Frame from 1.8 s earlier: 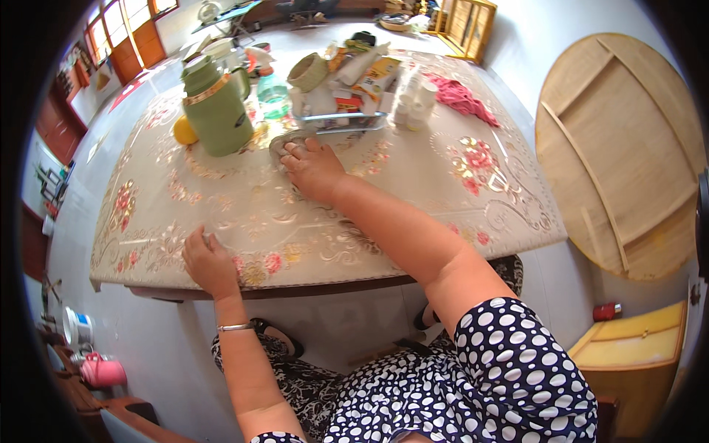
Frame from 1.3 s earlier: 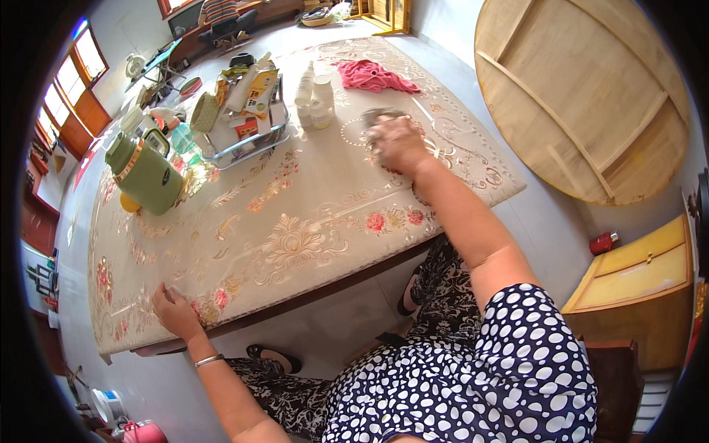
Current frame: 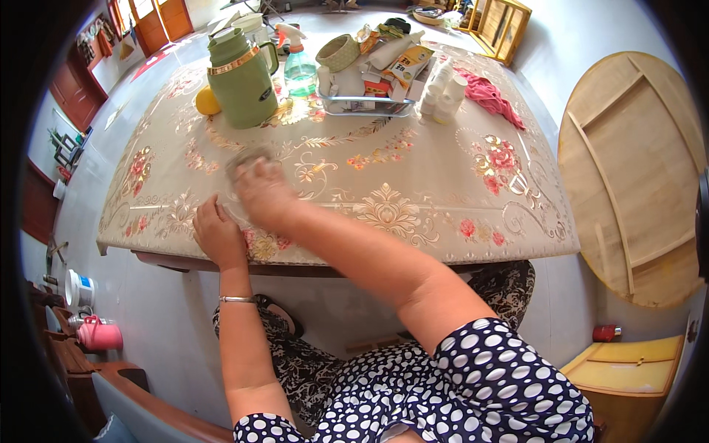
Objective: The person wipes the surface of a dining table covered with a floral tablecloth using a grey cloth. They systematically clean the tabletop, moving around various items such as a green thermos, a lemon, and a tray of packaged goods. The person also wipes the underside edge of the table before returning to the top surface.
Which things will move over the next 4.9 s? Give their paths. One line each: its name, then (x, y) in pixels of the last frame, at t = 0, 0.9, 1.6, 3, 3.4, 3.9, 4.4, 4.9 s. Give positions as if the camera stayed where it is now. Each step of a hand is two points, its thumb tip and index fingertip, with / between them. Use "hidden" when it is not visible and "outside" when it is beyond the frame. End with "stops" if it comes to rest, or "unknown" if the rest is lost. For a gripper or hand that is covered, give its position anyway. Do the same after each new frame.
grey cloth: (248, 164) (565, 199) (342, 182) (564, 214) (445, 220) (260, 213) (415, 225) (563, 205)
right hand: (256, 197)/(249, 176) (555, 206)/(557, 195) (353, 223)/(340, 202) (558, 228)/(560, 217) (449, 250)/(444, 233) (270, 261)/(254, 240) (429, 262)/(418, 250) (556, 216)/(560, 205)

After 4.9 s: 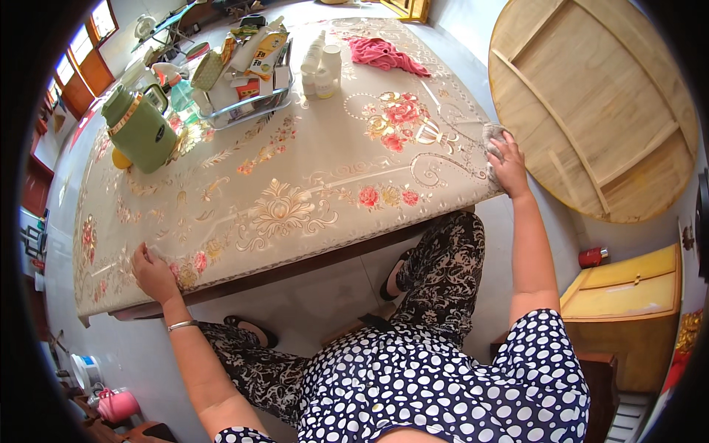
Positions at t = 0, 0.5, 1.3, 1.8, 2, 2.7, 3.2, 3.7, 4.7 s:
grey cloth: (494, 142) (329, 147) (426, 103) (449, 122) (379, 128) (210, 170) (417, 103) (489, 147) (226, 136)
left hand: (147, 250)/(143, 244) (149, 251)/(143, 245) (147, 253)/(142, 247) (150, 253)/(144, 247) (150, 252)/(144, 246) (151, 251)/(145, 244) (148, 251)/(143, 245) (152, 251)/(146, 244) (123, 285)/(114, 281)
right hand: (489, 156)/(490, 142) (333, 184)/(324, 166) (421, 119)/(418, 106) (442, 143)/(443, 128) (378, 156)/(377, 139) (230, 200)/(209, 192) (415, 127)/(410, 110) (487, 167)/(485, 150) (232, 160)/(225, 146)

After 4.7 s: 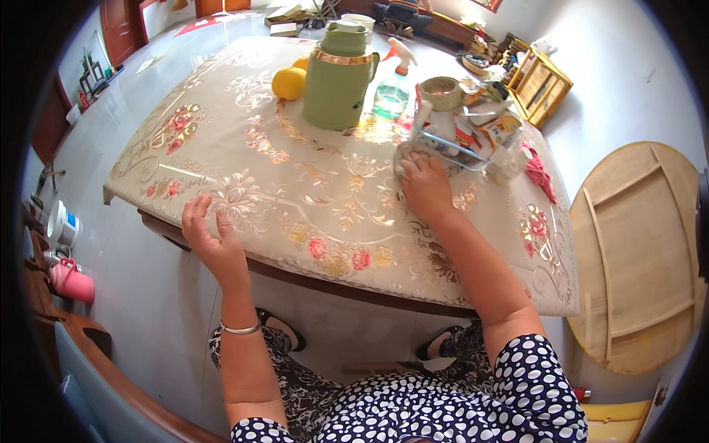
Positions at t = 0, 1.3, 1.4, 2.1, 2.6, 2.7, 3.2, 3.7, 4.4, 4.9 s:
grey cloth: (413, 155) (543, 275) (544, 278) (254, 221) (216, 205) (246, 212) (525, 255) (524, 213) (326, 132) (213, 162)
left hand: (219, 211)/(208, 198) (191, 223)/(181, 216) (183, 226)/(178, 219) (178, 225)/(176, 217) (179, 213)/(174, 205) (182, 210)/(176, 203) (192, 205)/(187, 197) (185, 214)/(181, 206) (193, 217)/(187, 207) (190, 211)/(184, 201)
right hand: (405, 178)/(405, 162) (531, 292)/(541, 275) (530, 293)/(538, 276) (277, 261)/(249, 236) (233, 247)/(217, 229) (262, 260)/(243, 239) (519, 277)/(522, 262) (514, 227)/(517, 216) (319, 157)/(317, 142) (219, 199)/(212, 181)

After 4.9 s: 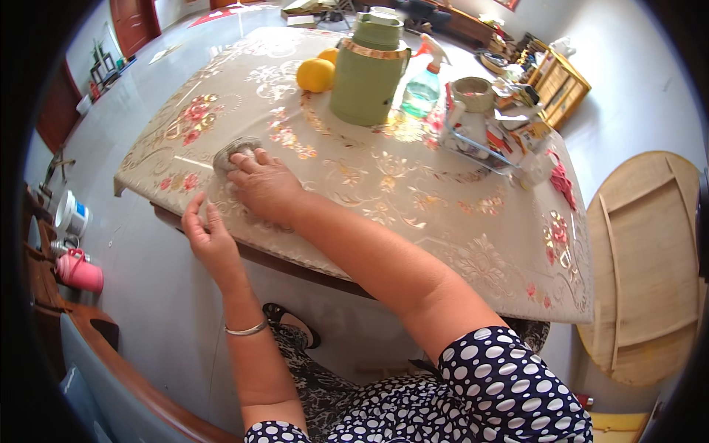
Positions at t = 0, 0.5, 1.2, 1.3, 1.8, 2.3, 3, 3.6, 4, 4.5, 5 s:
grey cloth: (235, 155) (419, 152) (589, 282) (584, 275) (449, 217) (242, 186) (528, 223) (567, 246) (456, 177) (311, 145) (469, 175)
left hand: (210, 206)/(203, 196) (214, 200)/(207, 190) (218, 196)/(212, 187) (216, 198)/(210, 189) (207, 205)/(204, 195) (218, 197)/(214, 189) (247, 192)/(239, 179) (250, 191)/(245, 180) stops
right hand: (241, 195)/(233, 175) (412, 182)/(412, 162) (582, 286)/(587, 280) (574, 282)/(580, 274) (451, 252)/(449, 229) (248, 231)/(237, 211) (521, 243)/(524, 228) (557, 255)/(561, 244) (444, 198)/(444, 177) (322, 179)/(312, 160) (458, 197)/(457, 179)

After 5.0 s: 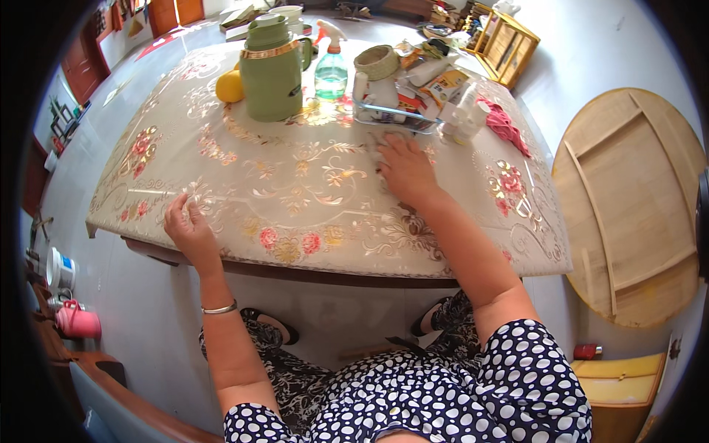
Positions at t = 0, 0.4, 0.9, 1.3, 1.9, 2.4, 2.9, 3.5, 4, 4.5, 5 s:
grey cloth: (392, 142) (534, 198) (521, 203) (352, 165) (230, 162) (490, 170) (563, 233) (384, 216) (184, 204) (302, 231) (520, 243)
left hand: (191, 204)/(184, 197) (186, 206)/(179, 200) (189, 206)/(184, 198) (193, 203)/(189, 197) (180, 204)/(180, 197) (182, 202)/(180, 196) (182, 204)/(178, 199) (185, 204)/(183, 198) (150, 215)/(151, 207) (181, 195)/(174, 190) (183, 195)/(175, 189)
right hand: (385, 166)/(381, 149) (527, 211)/(529, 200) (515, 219)/(518, 206) (357, 201)/(349, 178) (237, 196)/(229, 178) (486, 192)/(486, 177) (556, 239)/(561, 232) (390, 251)/(381, 227) (196, 249)/(179, 225) (328, 269)/(302, 251) (515, 278)/(518, 253)

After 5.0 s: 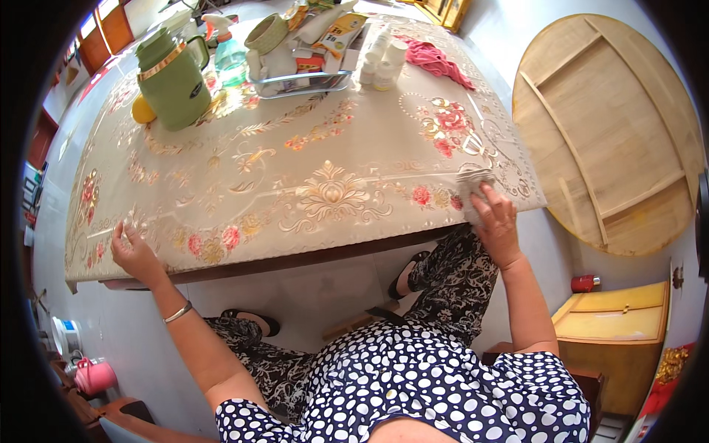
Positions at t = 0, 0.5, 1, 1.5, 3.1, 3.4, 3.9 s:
grey cloth: (475, 185) (529, 186) (441, 182) (169, 221) (464, 163) (392, 168) (192, 208)
left hand: (127, 226)/(120, 223) (129, 227)/(123, 225) (133, 228)/(128, 224) (134, 226)/(129, 222) (131, 231)/(127, 226) (125, 235)/(124, 229) (107, 258)/(106, 251)
right hand: (479, 224)/(473, 197) (521, 215)/(527, 184) (447, 225)/(439, 194) (195, 264)/(174, 241) (462, 188)/(464, 170) (398, 202)/(393, 179) (218, 241)/(194, 225)

